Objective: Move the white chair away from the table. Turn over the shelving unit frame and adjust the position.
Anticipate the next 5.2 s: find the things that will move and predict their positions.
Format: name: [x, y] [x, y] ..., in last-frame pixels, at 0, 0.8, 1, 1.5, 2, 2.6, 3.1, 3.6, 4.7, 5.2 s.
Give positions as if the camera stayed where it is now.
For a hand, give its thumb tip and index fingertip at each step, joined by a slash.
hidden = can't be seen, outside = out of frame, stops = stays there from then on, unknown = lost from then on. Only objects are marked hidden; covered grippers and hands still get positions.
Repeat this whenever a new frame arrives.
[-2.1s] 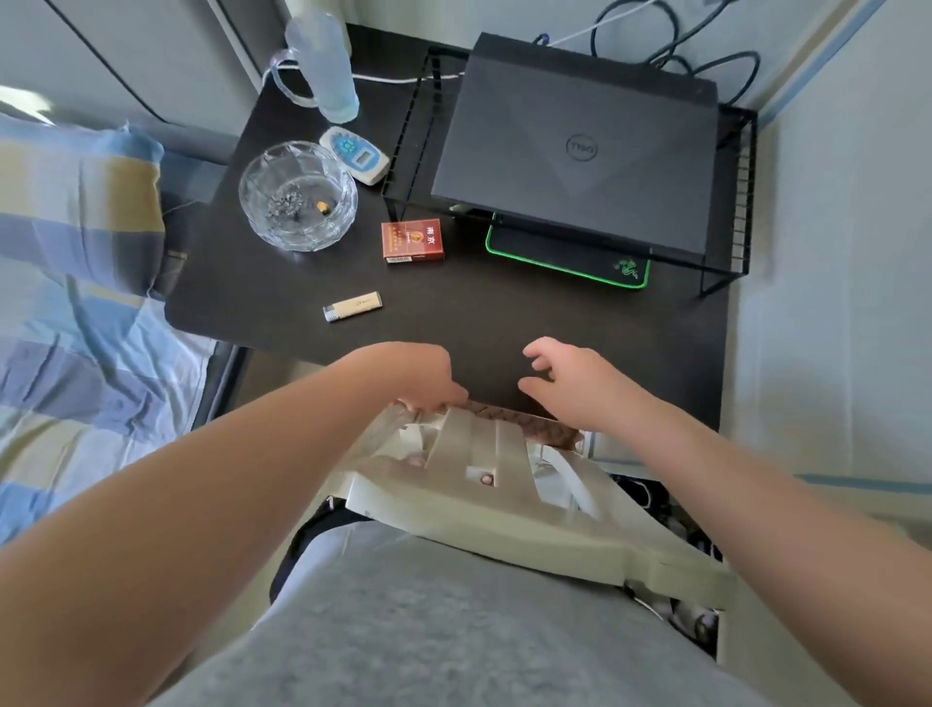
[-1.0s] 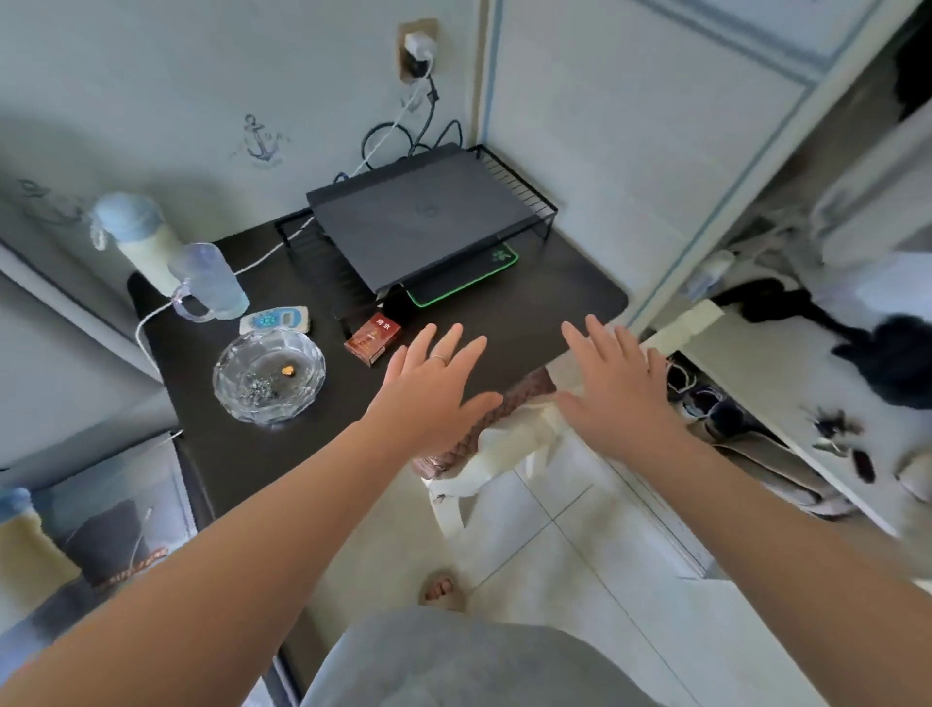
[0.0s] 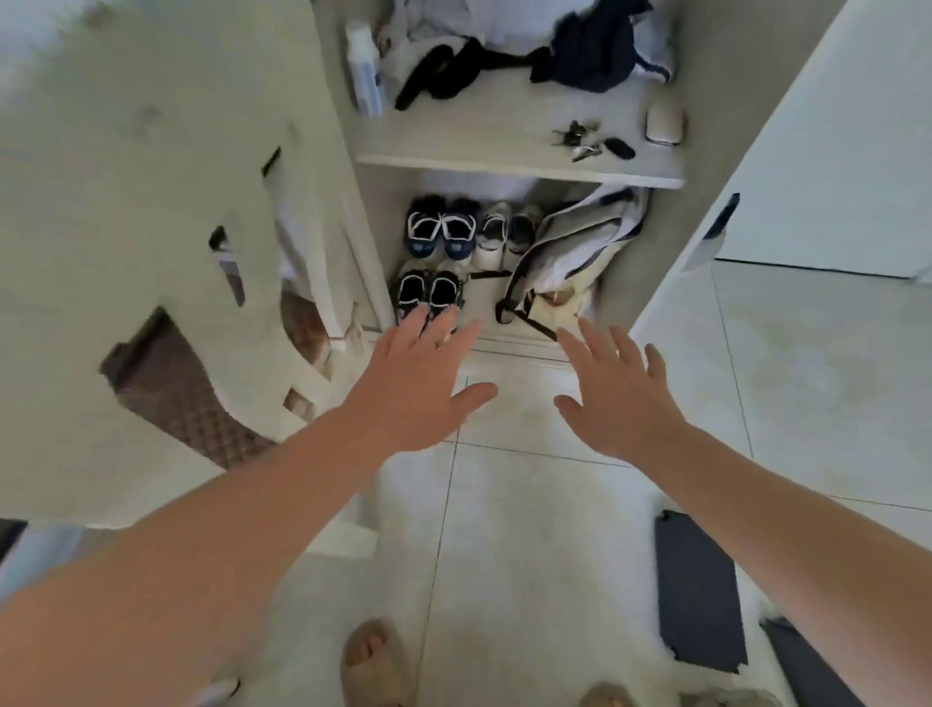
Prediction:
black four-post shelving frame: [808, 663] [808, 663] [808, 663] [808, 663] outside outside [645, 568] [519, 551] [521, 495] [522, 494]
left hand: [493, 384]/[478, 317] outside/[787, 659] outside outside outside outside [639, 649]/[650, 624] [454, 584]/[450, 554] [445, 549]/[438, 524] [446, 557]/[432, 529]
right hand: [558, 392]/[564, 324] outside outside outside outside outside outside [702, 640]/[707, 594] [623, 569]/[630, 550] [621, 586]/[630, 568]

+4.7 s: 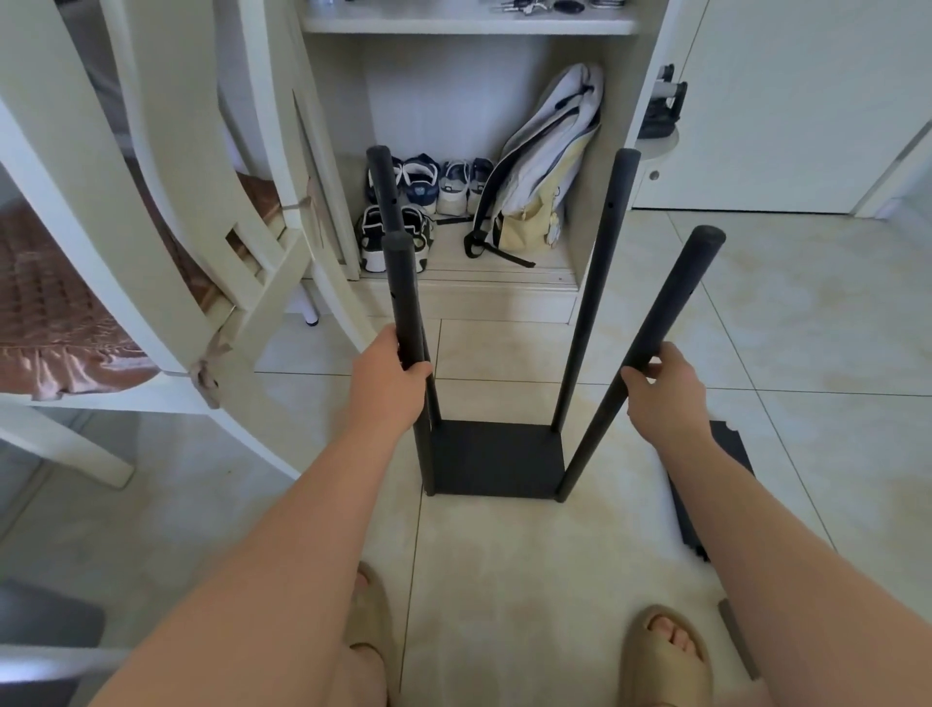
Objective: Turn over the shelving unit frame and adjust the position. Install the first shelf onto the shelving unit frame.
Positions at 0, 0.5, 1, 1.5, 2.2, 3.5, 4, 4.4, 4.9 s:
black four-post shelving frame: [510, 394] [513, 395] [508, 417] stops
black notched shelf panel: [714, 488] [714, 488] [714, 488] [714, 488] [712, 490] [870, 187] [630, 159] [575, 197] [592, 193]
left hand: [426, 359]/[415, 335] [426, 359]/[408, 337] [531, 467]/[504, 457] [701, 528]/[672, 501] [701, 520]/[692, 513] [625, 190]/[663, 113] [547, 336]/[552, 340] [511, 261]/[515, 267] [524, 233]/[522, 240]
right hand: [635, 367]/[640, 350] [637, 378]/[644, 363] [741, 461]/[757, 422] [763, 482]/[773, 459] [754, 496]/[766, 490] outside [667, 244]/[660, 245] [597, 273]/[594, 271] [618, 243]/[592, 259]

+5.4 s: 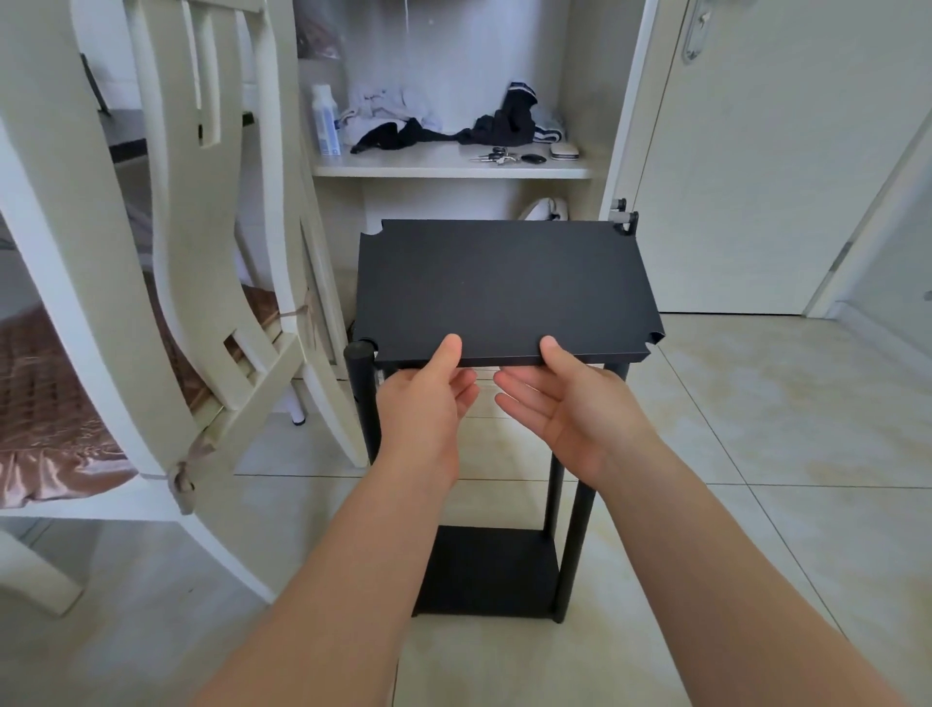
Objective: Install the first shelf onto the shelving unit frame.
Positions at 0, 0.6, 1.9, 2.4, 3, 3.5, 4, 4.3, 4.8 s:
black four-post shelving frame: [489, 510] [489, 510] [488, 504] [490, 505] [489, 513] [489, 523] [493, 548] [500, 568] [500, 568]
black notched shelf panel: [507, 290] [483, 289] [495, 315] [494, 323] [489, 337] [490, 335] [505, 355] [500, 367] [484, 381]
left hand: [454, 338]/[457, 347] [435, 336]/[434, 348] [443, 358]/[442, 369] [445, 364]/[441, 375] [446, 380]/[440, 395] [435, 370]/[428, 380] [434, 386]/[444, 384] [423, 397]/[436, 390] [388, 382]/[406, 374]
right hand: [538, 340]/[518, 347] [602, 353]/[609, 368] [639, 410]/[633, 392] [638, 416]/[634, 396] [637, 421]/[634, 403] [627, 437]/[629, 427] [629, 507]/[638, 498] [669, 469]/[665, 455] [659, 435]/[659, 413]

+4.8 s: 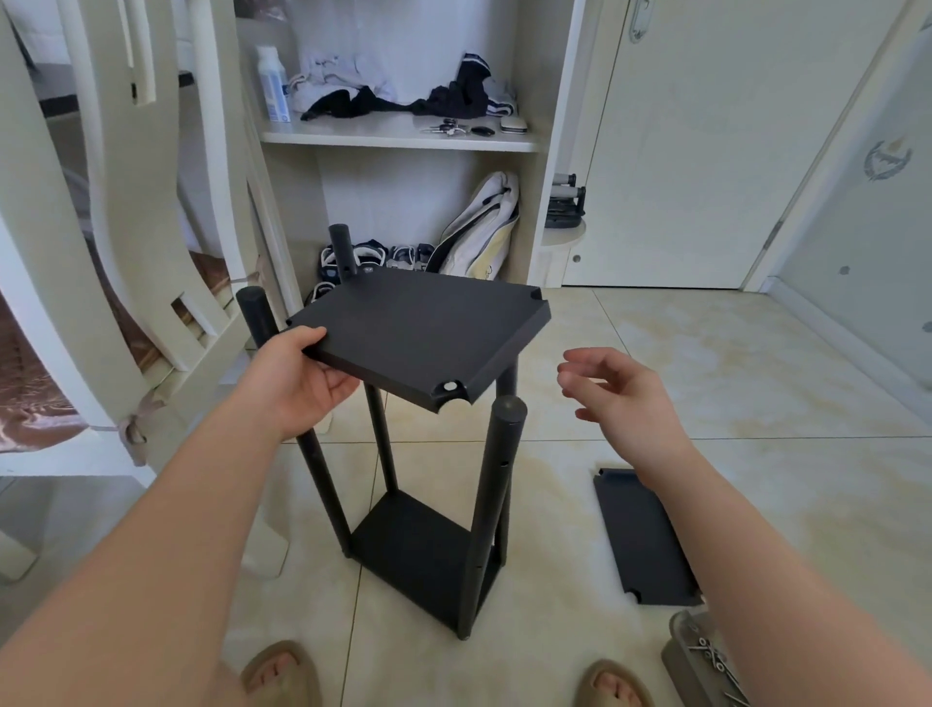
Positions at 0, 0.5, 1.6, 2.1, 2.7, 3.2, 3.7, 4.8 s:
black four-post shelving frame: [425, 488] [411, 480] [417, 476] [414, 483] [401, 504] [412, 500] [448, 471] [454, 487]
black notched shelf panel: [419, 332] [415, 332] [410, 347] [411, 356] [406, 356] [417, 350] [453, 341] [460, 383]
left hand: [329, 332]/[346, 325] [319, 340]/[338, 332] [322, 339]/[341, 334] [333, 346]/[348, 339] [325, 348]/[343, 340] [341, 345]/[354, 339] [393, 357]/[397, 354] [411, 405]/[402, 411]
right hand: [564, 372]/[565, 354] [498, 356]/[499, 334] [556, 357]/[551, 346] [555, 364]/[545, 342] [534, 410]/[525, 418] [538, 406]/[542, 386] [591, 356]/[590, 332] [520, 407]/[521, 419]

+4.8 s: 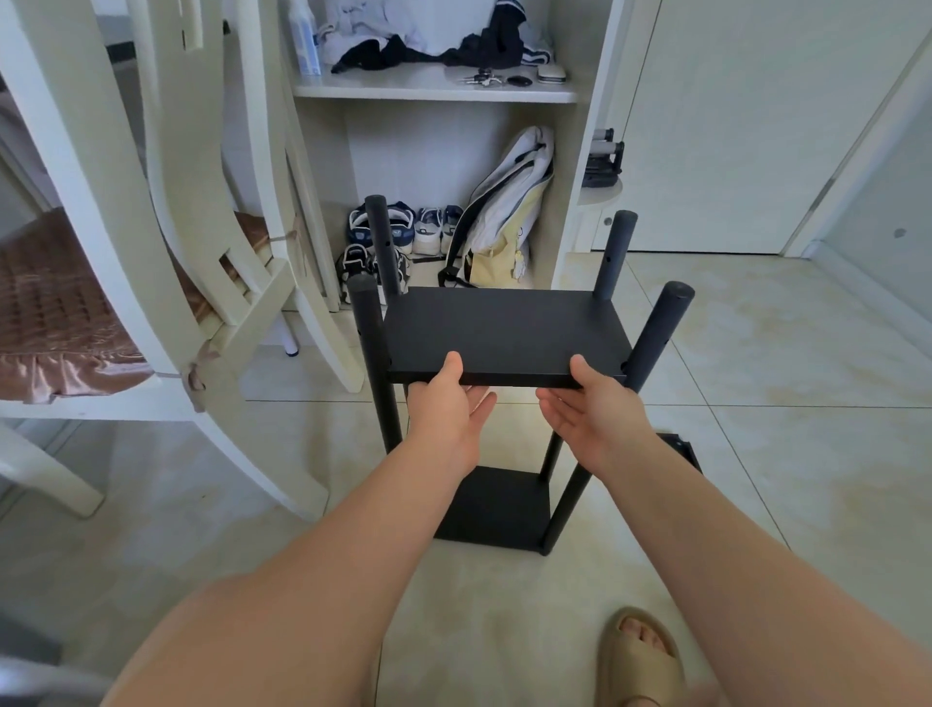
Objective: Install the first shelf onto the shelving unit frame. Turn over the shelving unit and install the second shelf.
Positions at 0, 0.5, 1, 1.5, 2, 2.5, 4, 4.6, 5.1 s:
black four-post shelving frame: [498, 430] [498, 430] [498, 430] [490, 438] [488, 432] [484, 436] [544, 384] [514, 392] [471, 408]
black notched shelf panel: [505, 335] [498, 369] [495, 401] [494, 396] [494, 393] [485, 397] [562, 374] [547, 408] [509, 411]
left hand: [457, 356]/[446, 363] [462, 403]/[441, 410] [463, 435]/[453, 453] [416, 399]/[386, 394] [408, 397]/[388, 385] [403, 395]/[387, 384] [529, 335]/[518, 302] [543, 378]/[546, 345] [512, 401]/[516, 373]
right hand: [566, 360]/[565, 371] [550, 406]/[553, 411] [541, 438]/[540, 444] [542, 435]/[541, 442] [542, 433]/[539, 442] [582, 437]/[581, 461] [687, 460]/[694, 449] [604, 507]/[603, 503] [543, 512]/[548, 511]

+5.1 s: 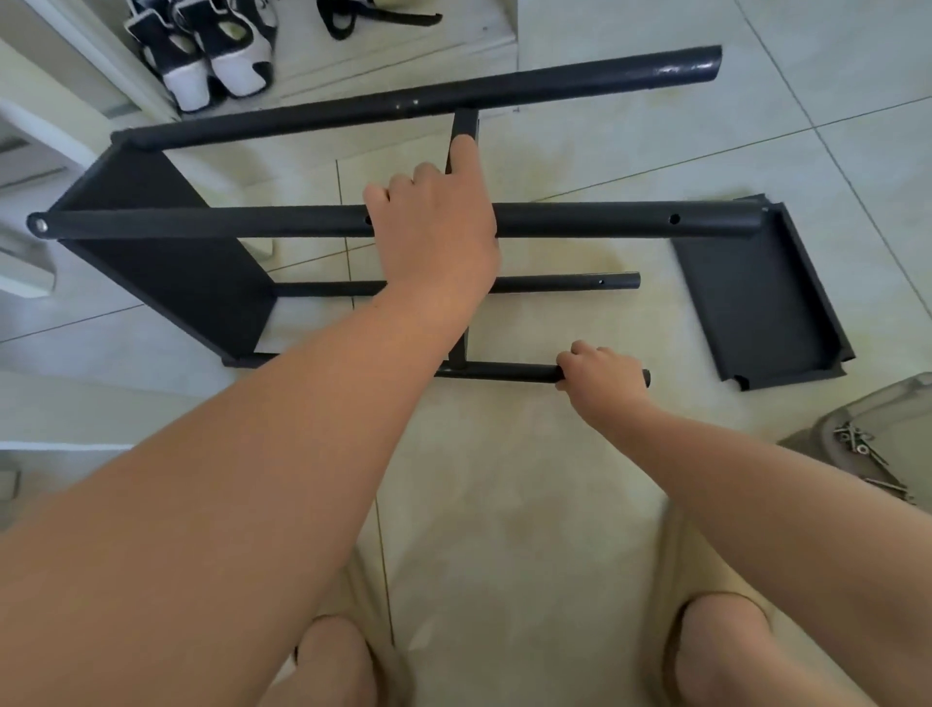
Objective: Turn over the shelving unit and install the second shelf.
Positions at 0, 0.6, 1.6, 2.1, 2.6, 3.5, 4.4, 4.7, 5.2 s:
black four-post shelving frame: [400, 255] [387, 268] [373, 289] [417, 310] [417, 301] [422, 300] [417, 301] [427, 287] [427, 283]
black notched shelf panel: [463, 248] [461, 258] [437, 287] [484, 305] [476, 302] [481, 296] [479, 292] [474, 286] [479, 283]
left hand: [465, 226]/[460, 163] [456, 264]/[462, 202] [451, 284]/[438, 289] [497, 312]/[478, 327] [483, 272]/[477, 306] [492, 268]/[487, 302] [493, 271]/[490, 304] [493, 270]/[482, 303] [492, 263]/[484, 295]
right hand: [559, 372]/[568, 367] [565, 408]/[557, 382] [528, 347]/[529, 328] [640, 383]/[647, 371] [599, 356]/[587, 334] [612, 347]/[592, 317] [559, 180]/[552, 155] [521, 172]/[507, 146] [525, 162]/[524, 169]

